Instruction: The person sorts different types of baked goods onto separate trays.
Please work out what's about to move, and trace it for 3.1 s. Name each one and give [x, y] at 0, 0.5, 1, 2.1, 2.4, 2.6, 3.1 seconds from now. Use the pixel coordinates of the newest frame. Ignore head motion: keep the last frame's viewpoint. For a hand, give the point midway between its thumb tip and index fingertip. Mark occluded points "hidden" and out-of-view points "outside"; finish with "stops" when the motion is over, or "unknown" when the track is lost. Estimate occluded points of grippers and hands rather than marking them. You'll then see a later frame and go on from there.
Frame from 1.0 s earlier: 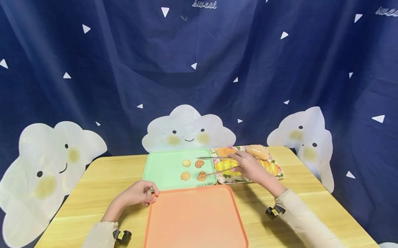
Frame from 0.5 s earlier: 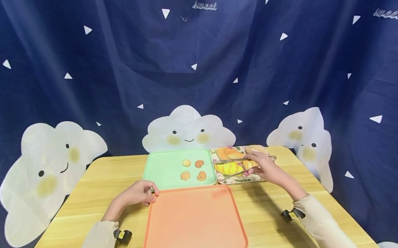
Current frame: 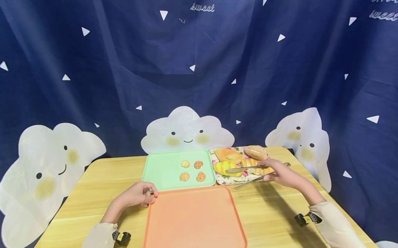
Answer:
metal tongs: [256, 174] [260, 183] [259, 187] [259, 193] stops
right hand: [260, 173] [263, 183] [262, 186] [263, 194] stops

